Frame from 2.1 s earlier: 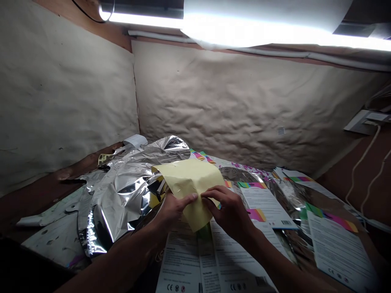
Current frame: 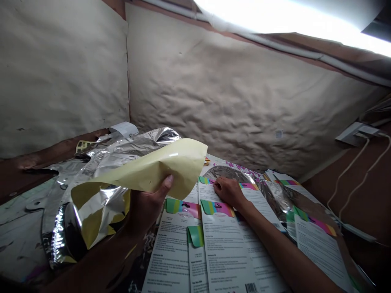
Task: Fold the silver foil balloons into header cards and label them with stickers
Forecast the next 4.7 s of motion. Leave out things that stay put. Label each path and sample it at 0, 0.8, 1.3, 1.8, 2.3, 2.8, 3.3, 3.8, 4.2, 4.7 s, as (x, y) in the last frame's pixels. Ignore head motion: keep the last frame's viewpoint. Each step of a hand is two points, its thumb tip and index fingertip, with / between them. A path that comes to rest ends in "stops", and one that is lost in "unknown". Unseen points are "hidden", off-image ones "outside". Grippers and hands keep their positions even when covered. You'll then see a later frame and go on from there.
yellow sticker backing sheet: (150, 173) (149, 173) (142, 169) (157, 171) (171, 173) (171, 178) (189, 178) (182, 182) (210, 182) (200, 247)
left hand: (174, 175)/(163, 167) (176, 177)/(166, 168) (165, 168)/(161, 163) unknown
right hand: (217, 184)/(216, 187) (216, 190)/(211, 188) (221, 179)/(215, 176) (214, 180)/(212, 179) (200, 180)/(195, 178) (201, 180)/(197, 188) (212, 176)/(207, 172) (207, 179)/(200, 176) (248, 171)/(239, 168) (225, 190)/(219, 190)

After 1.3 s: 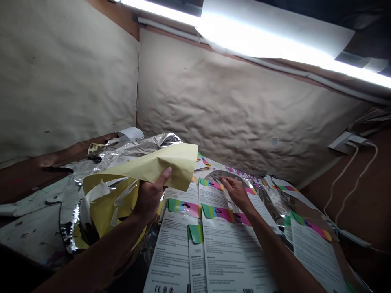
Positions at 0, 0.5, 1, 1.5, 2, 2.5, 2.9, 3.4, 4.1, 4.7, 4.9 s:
yellow sticker backing sheet: (150, 169) (163, 172) (175, 174) (175, 178) (191, 178) (185, 182) (210, 183) (201, 240) (196, 232) (195, 230) (196, 228)
right hand: (220, 182)/(215, 179) (214, 183)/(212, 182) (201, 180)/(196, 179) (202, 180)/(198, 188) (212, 176)/(207, 173) (207, 179)/(201, 177) (244, 173)/(236, 170) (223, 189)/(218, 191) (195, 200)/(192, 186) (198, 195)/(195, 189) (195, 196)/(192, 188)

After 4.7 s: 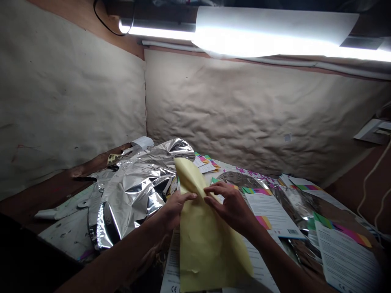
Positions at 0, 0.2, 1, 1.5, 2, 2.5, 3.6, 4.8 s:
yellow sticker backing sheet: (206, 232) (207, 230) (204, 235) (200, 235) (202, 235) (179, 182) (130, 154) (135, 153)
left hand: (200, 194)/(202, 190) (201, 194)/(205, 188) (201, 193)/(200, 190) (199, 193)/(199, 192) (203, 193)/(201, 192) (163, 165)/(163, 164) (133, 156)/(125, 150) (135, 156)/(127, 151)
right hand: (207, 197)/(204, 191) (204, 198)/(201, 191) (202, 199)/(197, 196) (201, 200)/(197, 196) (200, 198)/(197, 194) (216, 173)/(215, 177) (196, 179)/(195, 181) (193, 186)/(194, 190)

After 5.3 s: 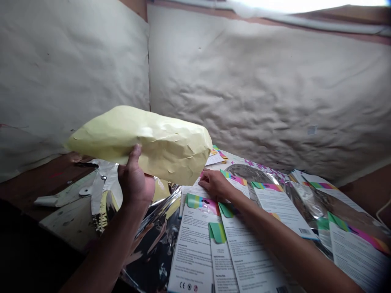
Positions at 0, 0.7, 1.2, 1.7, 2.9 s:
yellow sticker backing sheet: (147, 144) (228, 215) (251, 223) (254, 243) (258, 252)
left hand: (142, 145)/(133, 141) (217, 179)/(215, 174) (238, 185)/(228, 178) (243, 193)/(236, 189) (249, 204)/(243, 200)
right hand: (199, 181)/(202, 184) (258, 194)/(245, 181) (260, 187)/(255, 178) (246, 199)/(239, 198) (252, 205)/(245, 206)

